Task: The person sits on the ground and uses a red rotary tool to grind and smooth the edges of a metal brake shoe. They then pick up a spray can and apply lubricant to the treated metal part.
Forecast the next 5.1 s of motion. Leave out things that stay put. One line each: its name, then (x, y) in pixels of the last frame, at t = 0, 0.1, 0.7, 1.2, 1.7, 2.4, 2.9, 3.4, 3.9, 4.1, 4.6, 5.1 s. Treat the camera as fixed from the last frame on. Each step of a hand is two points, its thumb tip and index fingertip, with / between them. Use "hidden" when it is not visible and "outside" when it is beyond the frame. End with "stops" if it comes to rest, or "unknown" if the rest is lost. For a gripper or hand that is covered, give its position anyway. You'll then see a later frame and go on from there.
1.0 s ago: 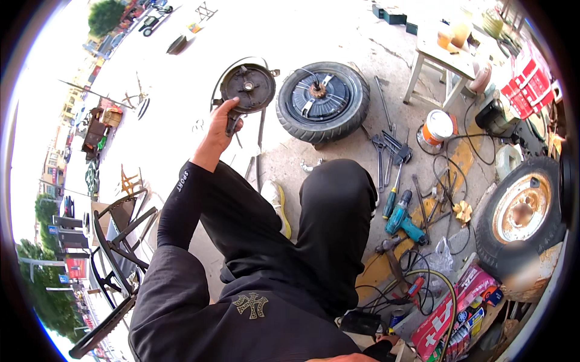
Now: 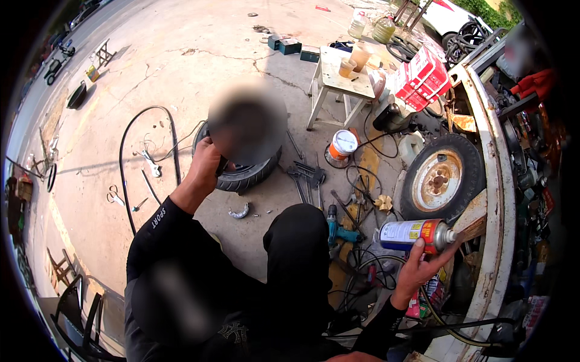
round dark metal brake backing plate: (245, 127) (238, 130) (196, 155) (200, 161) (208, 160) (206, 159) (207, 160) (212, 162) stops
red and blue lubricant spray can: (415, 236) (465, 174) (301, 129) (265, 166) (275, 176) (268, 183) (279, 170) (305, 121) (242, 172) (239, 173) (240, 170) (240, 167)
left hand: (233, 134)/(234, 139) (225, 137)/(227, 142) (186, 168)/(195, 178) (197, 177)/(201, 178) (206, 180)/(203, 170) (205, 178)/(201, 170) (208, 177)/(203, 167) (213, 187)/(206, 166) (212, 193)/(205, 167) (208, 190)/(201, 162) stops
right hand: (423, 239)/(460, 235) (453, 166)/(495, 160) (297, 125)/(304, 98) (279, 132)/(252, 116) (292, 136)/(249, 126) (280, 133)/(245, 131) (291, 114)/(262, 127) (306, 102)/(344, 74) (226, 174)/(224, 134) (225, 174)/(222, 139) (227, 170)/(221, 139) (229, 170)/(220, 142)

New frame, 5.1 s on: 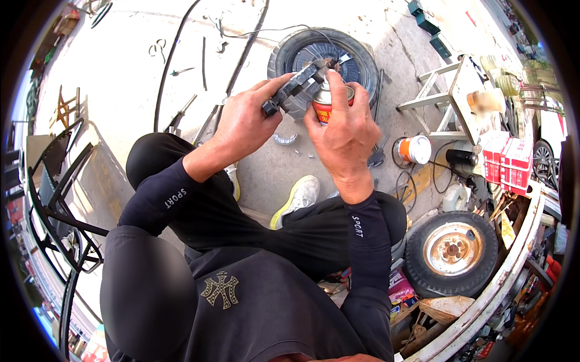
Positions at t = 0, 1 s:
red and blue lubricant spray can: (333, 116) (350, 133)
left hand: (275, 110)/(289, 74) (267, 101)/(298, 75)
right hand: (315, 107)/(331, 71) (334, 115)/(357, 79)

